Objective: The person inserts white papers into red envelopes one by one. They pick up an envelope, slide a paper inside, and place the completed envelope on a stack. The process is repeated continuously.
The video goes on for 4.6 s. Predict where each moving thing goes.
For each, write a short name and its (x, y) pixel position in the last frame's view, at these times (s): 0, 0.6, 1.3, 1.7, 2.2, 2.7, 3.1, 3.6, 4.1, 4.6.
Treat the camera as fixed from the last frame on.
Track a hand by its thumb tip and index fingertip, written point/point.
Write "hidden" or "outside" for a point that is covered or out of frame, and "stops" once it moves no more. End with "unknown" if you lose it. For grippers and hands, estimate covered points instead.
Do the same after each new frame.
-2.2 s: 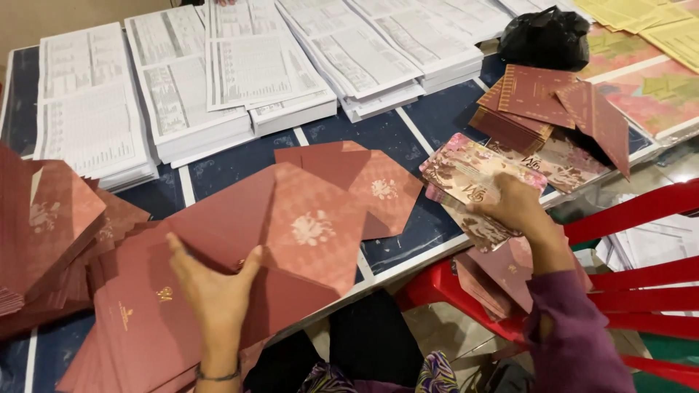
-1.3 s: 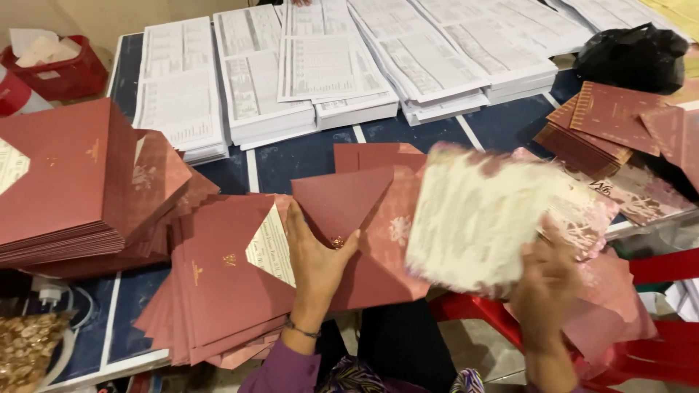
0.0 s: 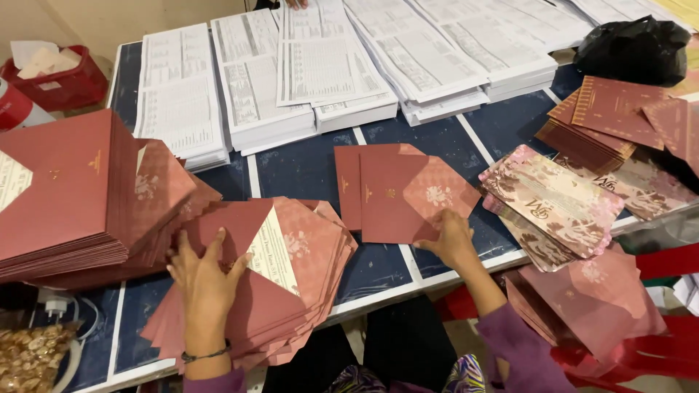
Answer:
red envelope: (249, 267) (233, 276) stops
red envelope: (413, 198) (401, 239) (325, 228) (325, 235) (361, 245) (378, 260) (367, 258) (362, 261) (376, 241) (377, 256)
floral invitation card: (552, 199) (552, 199) (554, 193) (562, 183) (458, 239) (425, 254) (407, 249) (409, 252) (425, 243) (401, 253)
left hand: (249, 260)/(222, 232) (385, 238)/(308, 198) (304, 230)/(226, 213) (309, 234)/(233, 216) (360, 238)/(284, 204) (378, 251)/(307, 215) (301, 235)/(284, 219) (314, 234)/(323, 243) (329, 255)/(321, 242) (364, 272)/(304, 236)
right hand: (418, 247)/(434, 223) (401, 310)/(413, 305) (535, 225)/(566, 226) (571, 204)/(559, 197) (505, 255)/(512, 225) (454, 264)/(449, 253) (440, 263)/(450, 230) (443, 263)/(450, 227) (461, 255)/(473, 220) (418, 268)/(426, 239)

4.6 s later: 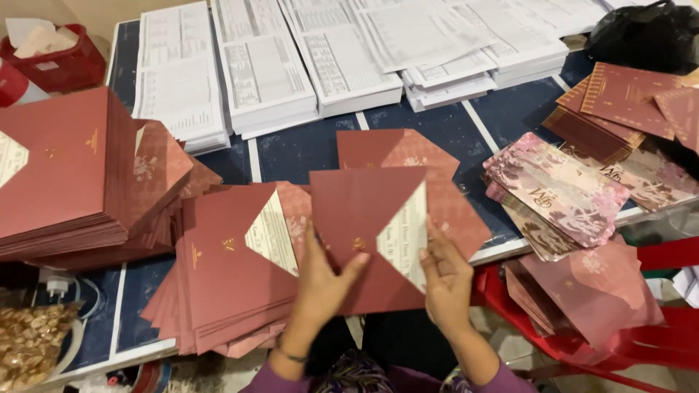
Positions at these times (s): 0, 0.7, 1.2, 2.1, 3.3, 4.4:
red envelope: (380, 238) (258, 240) (239, 249) stops
red envelope: (391, 151) (394, 172) (396, 210) (358, 215) (366, 231) (406, 212)
floral invitation card: (404, 236) (280, 230) (269, 230) stops
floral invitation card: (557, 186) (557, 186) (557, 186) (577, 153) (409, 231) (451, 216)
left hand: (366, 255)/(307, 218) (241, 252)/(215, 234) (384, 216)/(307, 174) (346, 210)/(275, 181) (313, 210)/(288, 187) (293, 221)/(315, 225)
right hand: (420, 252)/(429, 223) (402, 215)/(417, 200) (413, 271)/(437, 282) (609, 197)/(603, 195) (430, 244)/(450, 208) (459, 235)/(482, 197)

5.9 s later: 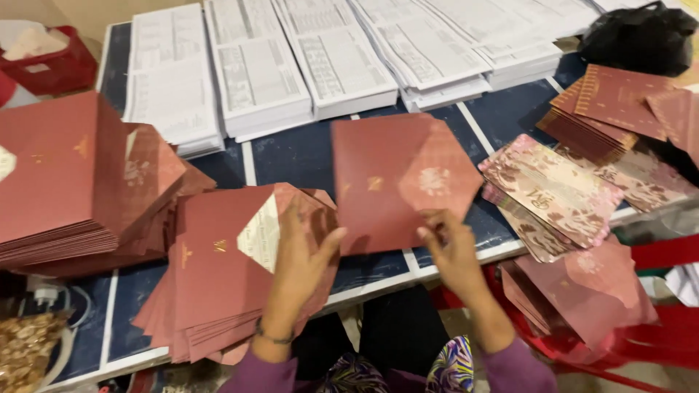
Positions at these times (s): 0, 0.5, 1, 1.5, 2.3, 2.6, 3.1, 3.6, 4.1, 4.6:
red envelope: (399, 183) (445, 156) (442, 182) (388, 232) (354, 226) (380, 231) (387, 228) (382, 234) (385, 238) (326, 239)
red envelope: hidden (391, 167) (410, 151) stops
floral invitation card: (552, 188) (552, 188) (552, 188) (552, 188) (547, 181) (567, 159) (475, 240) (457, 238) (440, 240) (352, 234)
left hand: (343, 225)/(300, 193) (384, 198)/(373, 191) (378, 194)/(392, 202) (369, 225)/(317, 194) (336, 218)/(288, 198) (362, 224)/(297, 187) (380, 221)/(313, 187) (381, 231)/(318, 189) (382, 235)/(316, 189) (326, 229)/(269, 218)
right hand: (419, 225)/(425, 220) (473, 202)/(472, 200) (481, 227)/(485, 226) (440, 271)/(435, 264) (512, 218)/(532, 198) (597, 199)/(585, 191) (523, 255)/(540, 219) (503, 249)/(514, 210) (481, 249)/(494, 212) (417, 232)/(410, 218)

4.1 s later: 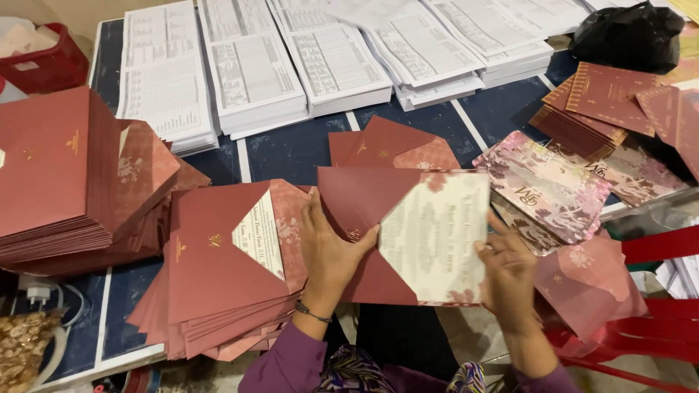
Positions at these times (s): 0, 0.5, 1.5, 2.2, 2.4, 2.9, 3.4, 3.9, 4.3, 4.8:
red envelope: (380, 235) (323, 236) (234, 246) stops
red envelope: (399, 145) (399, 145) (411, 156) (435, 214) (410, 225) (377, 221) (377, 220) (379, 228) (380, 233) (396, 229)
red envelope: hidden hidden (378, 169) (392, 144) stops
floral invitation card: (435, 237) (349, 231) (268, 233) stops
floral invitation card: (543, 182) (543, 182) (543, 182) (543, 182) (543, 182) (544, 172) (539, 175) (539, 176) (546, 176) (579, 202)
left hand: (377, 232)/(312, 187) (322, 226)/(265, 216) (384, 214)/(383, 187) (375, 206)/(352, 181) (398, 225)/(332, 184) (363, 211)/(300, 185) (362, 212)/(302, 186) (364, 219)/(301, 188) (367, 223)/(295, 192) (381, 220)/(307, 185)
right hand: (475, 246)/(487, 210) (412, 229)/(406, 216) (429, 177)/(419, 173) (470, 252)/(464, 252) (414, 279)/(425, 284) (522, 196)/(557, 180) (521, 212)/(545, 200) (527, 207)/(539, 181) (586, 191)/(574, 179) (629, 231)/(641, 213)

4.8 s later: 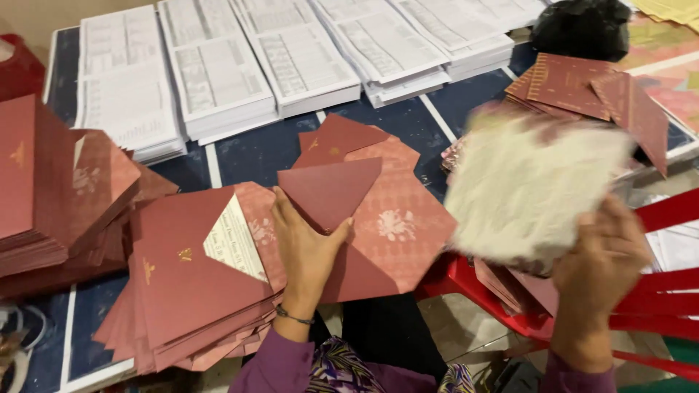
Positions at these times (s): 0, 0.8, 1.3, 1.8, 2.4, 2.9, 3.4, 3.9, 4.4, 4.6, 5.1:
red envelope: (363, 227) (315, 223) (312, 224) (311, 226) (310, 226) (311, 226) (313, 229) (331, 225) (324, 232) (319, 231) (318, 245)
floral invitation card: (535, 188) (505, 173) (505, 175) (503, 177) (504, 177) (505, 177) (639, 118) (481, 176) (396, 219) (392, 220) (338, 239)
left hand: (349, 219)/(272, 189) (306, 223)/(223, 194) (302, 225)/(222, 198) (299, 222)/(222, 196) (296, 218)/(218, 200) (298, 218)/(222, 200) (295, 222)/(217, 203) (331, 216)/(254, 189) (325, 222)/(248, 188) (323, 222)/(242, 187) (314, 234)/(241, 200)
right hand: (581, 212)/(591, 194) (493, 218)/(506, 198) (505, 214)/(510, 195) (517, 232)/(523, 215) (520, 228)/(527, 218) (509, 229)/(510, 206) (646, 201)/(678, 175) (507, 220)/(548, 174) (436, 234)/(447, 194) (431, 236)/(446, 196) (352, 255)/(357, 235)

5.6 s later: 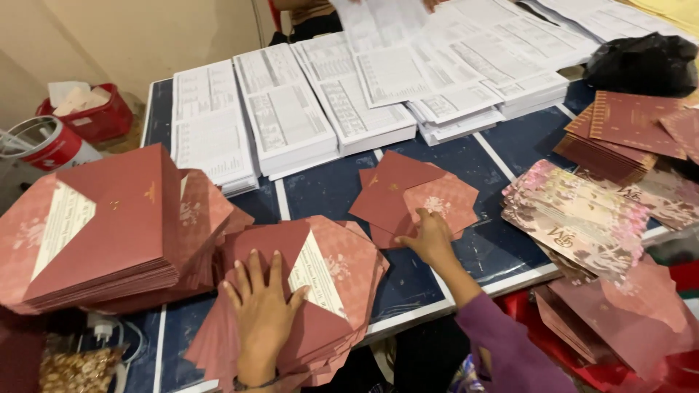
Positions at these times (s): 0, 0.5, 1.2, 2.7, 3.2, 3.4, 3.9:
red envelope: (410, 199) (397, 201) (388, 257) (431, 263) (430, 264) (423, 264) (424, 260)
floral invitation card: (575, 216) (575, 216) (575, 216) (515, 270) (515, 275) (503, 272) (501, 270)
left hand: (307, 285)/(275, 253) (305, 283)/(268, 254) (376, 257)/(307, 230) (434, 261)/(372, 222) (435, 260)/(372, 223) (428, 259)/(365, 224) (427, 257)/(366, 220)
right hand: (397, 238)/(418, 212) (420, 237)/(433, 240) (538, 254)/(550, 238) (556, 294)/(584, 257) (551, 298)/(579, 264) (539, 296)/(568, 264) (540, 298)/(568, 269)

